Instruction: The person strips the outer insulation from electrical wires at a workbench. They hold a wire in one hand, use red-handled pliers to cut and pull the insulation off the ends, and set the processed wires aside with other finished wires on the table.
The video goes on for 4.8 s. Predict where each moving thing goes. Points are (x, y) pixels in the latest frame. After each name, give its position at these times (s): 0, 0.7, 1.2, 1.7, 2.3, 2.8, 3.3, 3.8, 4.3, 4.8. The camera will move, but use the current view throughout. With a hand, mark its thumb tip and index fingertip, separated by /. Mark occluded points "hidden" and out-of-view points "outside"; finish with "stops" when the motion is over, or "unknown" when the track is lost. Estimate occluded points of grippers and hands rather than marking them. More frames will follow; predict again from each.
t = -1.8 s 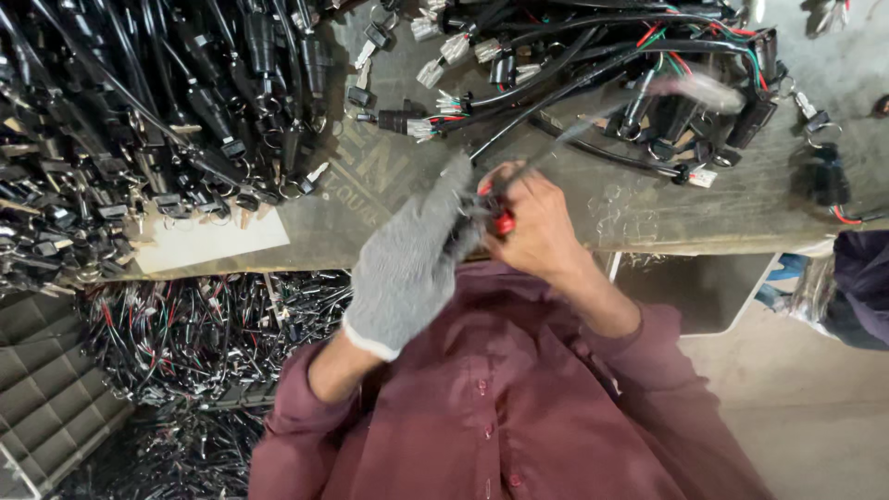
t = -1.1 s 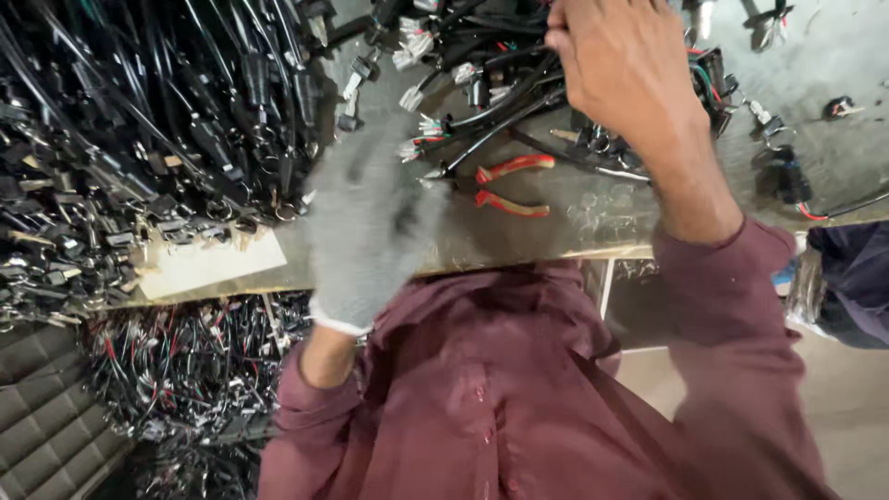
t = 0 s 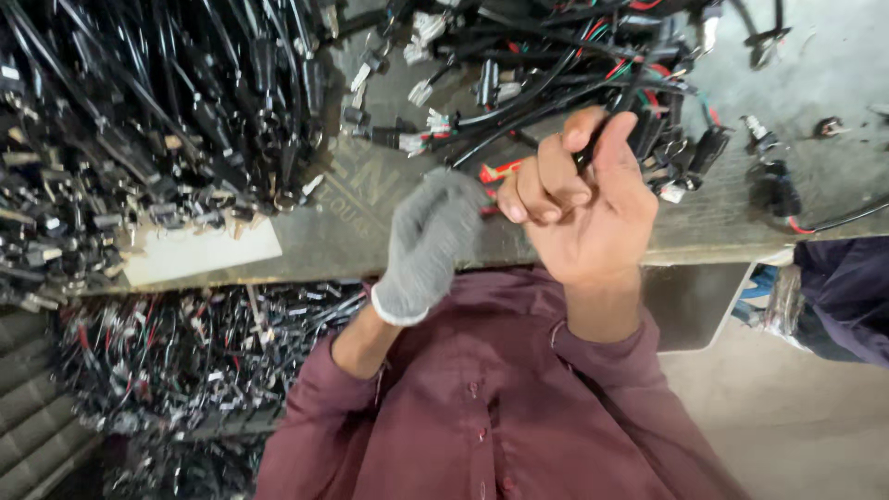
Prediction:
red and yellow handled pliers: (495, 183) (495, 183) (495, 183) (495, 183) (495, 183) (495, 183) (495, 183) (495, 183) (495, 189) (548, 222)
black cable with key switch: (590, 146) (439, 205) (580, 264) (444, 138) (371, 204) (422, 168) (495, 148) (391, 253) (418, 125) (514, 154)
left hand: (467, 211)/(473, 199) (423, 213)/(429, 181) (565, 295)/(553, 239) (444, 221)/(470, 215) (473, 243)/(446, 202) (469, 248)/(449, 180) (500, 256)/(477, 209) (494, 308)/(504, 282) (448, 218)/(444, 184) (464, 265)/(470, 223)
right hand: (603, 144)/(549, 167) (484, 243)/(501, 212) outside/(809, 336) (517, 169)/(524, 124) (497, 236)/(490, 198) (498, 238)/(489, 202) (513, 230)/(494, 233) (504, 298)/(461, 262) (474, 236)/(498, 173) (505, 230)/(508, 203)

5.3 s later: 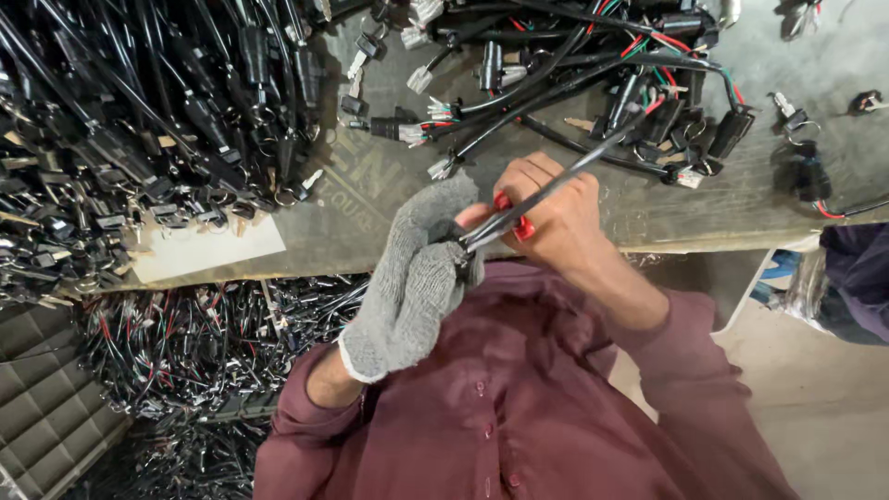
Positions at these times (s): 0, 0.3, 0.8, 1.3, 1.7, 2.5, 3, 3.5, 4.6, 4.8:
red and yellow handled pliers: (508, 221) (511, 218) (526, 243) (512, 224) (506, 219) (517, 163) stops
black cable with key switch: (539, 193) (521, 163) (530, 158) (507, 145) (547, 162) hidden hidden hidden hidden hidden
black cable with key switch: hidden hidden hidden hidden hidden hidden (701, 62) (491, 209) (586, 249) (626, 249)
left hand: (453, 283)/(444, 226) (484, 287)/(454, 193) (481, 267)/(458, 208) (463, 261)/(453, 192) (491, 279)/(482, 197) (247, 206)/(152, 146) (536, 209)/(528, 117) (443, 199)/(457, 176) (582, 295)/(556, 232) (529, 291)/(539, 259)
right hand: (461, 213)/(512, 198) (490, 225)/(505, 192) (518, 247)/(530, 220) (500, 247)/(511, 215) (469, 225)/(499, 203) (525, 136)/(551, 87) (738, 34)/(704, 52) (524, 223)/(496, 226) outside/(814, 309) outside

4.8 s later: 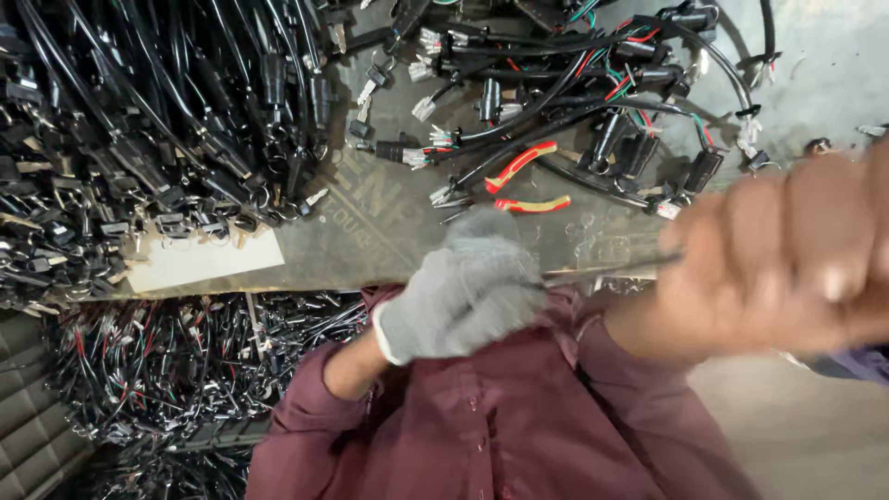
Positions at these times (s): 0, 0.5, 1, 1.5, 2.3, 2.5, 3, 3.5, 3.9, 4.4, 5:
red and yellow handled pliers: (506, 190) (506, 190) (506, 190) (506, 190) (506, 190) (506, 190) (510, 196) (515, 240) (507, 245) (511, 253) (497, 255)
black cable with key switch: (611, 268) (371, 206) (376, 210) (498, 145) (439, 208) (479, 157) (490, 149) (554, 196) (523, 174) (541, 181) (569, 259)
left hand: (520, 308)/(530, 278) (455, 229)/(452, 197) (486, 259)/(442, 188) (480, 280)/(458, 214) (484, 282)/(492, 260) (481, 247)/(486, 204) (454, 248)/(465, 220) (453, 291)/(441, 229) (481, 286)/(457, 216) (446, 265)/(452, 215) (487, 331)/(504, 249)
right hand: outside/(844, 220) (502, 244)/(498, 217) (503, 252)/(488, 220) (507, 233)/(490, 229) (481, 289)/(451, 251) (487, 232)/(496, 205) (495, 233)/(521, 188) (470, 241)/(505, 227) (490, 256)/(490, 222) (484, 263)/(510, 242) (449, 268)/(485, 249)

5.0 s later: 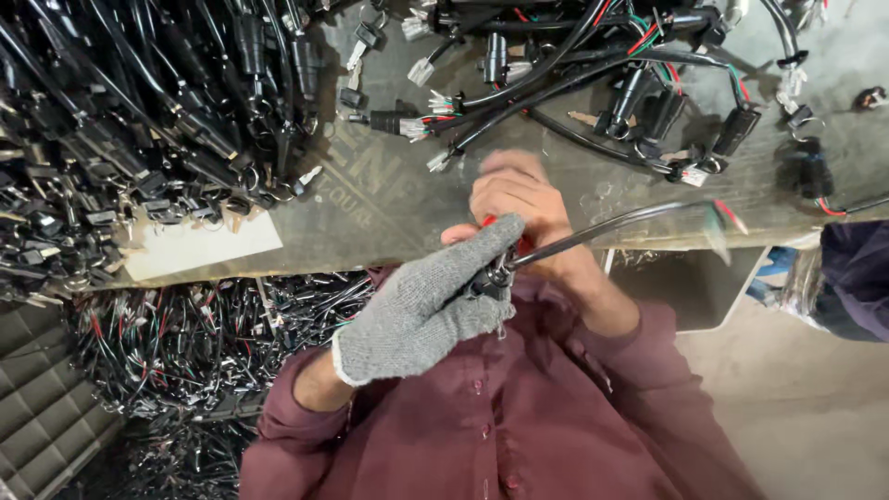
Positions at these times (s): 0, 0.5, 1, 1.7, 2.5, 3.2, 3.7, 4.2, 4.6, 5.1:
red and yellow handled pliers: (506, 233) (501, 181) (529, 166) stops
black cable with key switch: (583, 233) (458, 132) hidden hidden hidden hidden hidden hidden hidden hidden
black cable with key switch: hidden hidden hidden outside (631, 120) (477, 211) (444, 188) (643, 301) (405, 155) (357, 237)
left hand: (496, 311)/(513, 225) (398, 203)/(362, 148) (448, 185)/(410, 109) (548, 117)/(521, 9) (512, 211)/(530, 190) (418, 210)/(427, 172) (451, 219)/(480, 190) (555, 342)/(576, 312) (447, 210)/(456, 183) (459, 240)/(426, 223)
right hand: (455, 243)/(492, 223) (478, 207)/(508, 168) unknown

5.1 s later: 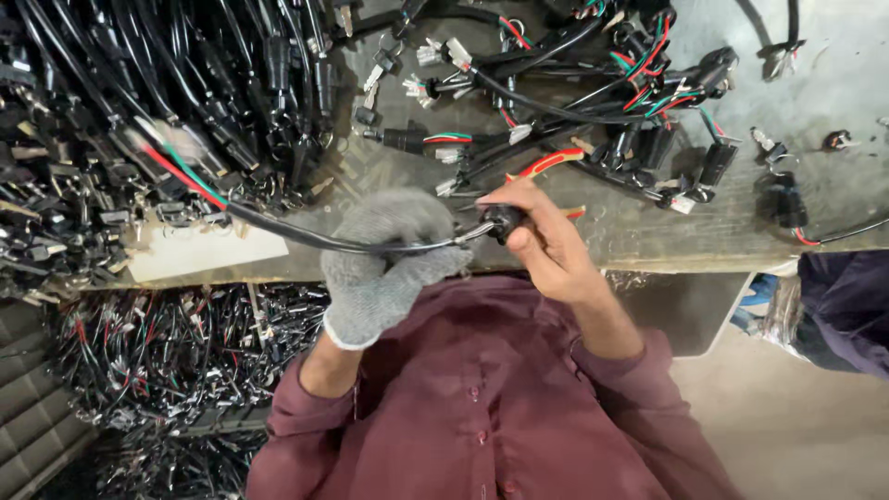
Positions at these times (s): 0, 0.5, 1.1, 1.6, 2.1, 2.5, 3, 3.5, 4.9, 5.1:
red and yellow handled pliers: (533, 178) (533, 178) (533, 178) (533, 178) (515, 192) (536, 222) (508, 235) (509, 245) (511, 249) (523, 257)
black cable with key switch: (361, 247) (385, 175) (434, 146) (425, 200) (430, 132) (509, 151) (520, 167) (507, 168) (559, 180) (575, 227)
left hand: (461, 253)/(431, 235) (478, 248)/(459, 213) (491, 249)/(500, 203) (482, 269)/(488, 258) (441, 225)/(443, 198) (472, 264)/(473, 212) (488, 286)/(458, 199) (468, 268)/(445, 206) (485, 269)/(468, 196) (492, 311)/(500, 230)
right hand: (509, 236)/(492, 200) (496, 247)/(492, 210) (500, 244)/(472, 215) (475, 271)/(456, 261) (489, 228)/(515, 168) (514, 226)/(511, 207) (492, 233)/(511, 213) (498, 255)/(508, 230) (489, 244)/(508, 232) (467, 243)/(499, 232)

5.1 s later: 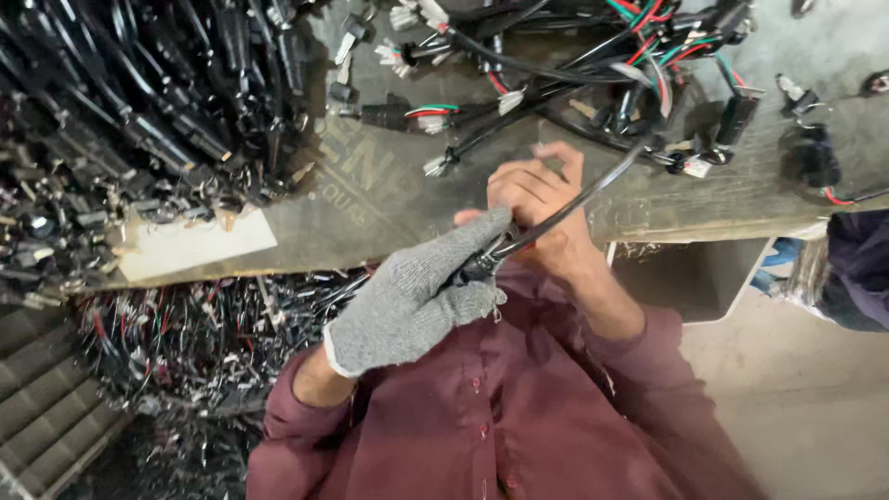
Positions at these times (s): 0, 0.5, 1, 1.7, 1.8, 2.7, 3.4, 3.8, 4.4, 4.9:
red and yellow handled pliers: (520, 239) (509, 233) (526, 172) stops
black cable with key switch: (576, 201) (564, 156) hidden hidden hidden hidden hidden hidden hidden hidden
black cable with key switch: hidden hidden (599, 49) (543, 230) (471, 285) (612, 294) (585, 188) (369, 168) (367, 200) (364, 274)
left hand: (491, 295)/(495, 209) (474, 259)/(460, 188) (305, 184)/(182, 118) (474, 211)/(489, 196) (492, 228)/(501, 225) (584, 341)/(595, 288) (496, 259)/(524, 240) (451, 184)/(449, 158) (464, 211)/(446, 172) (479, 234)/(466, 218)
right hand: (466, 221)/(498, 208) (501, 221)/(512, 208) (592, 76)/(595, 65) (594, 244)/(530, 243) (533, 338)/(483, 326) outside/(789, 296) outside/(767, 76) (475, 216)/(492, 168) (502, 225)/(498, 185) (493, 218)/(482, 186)

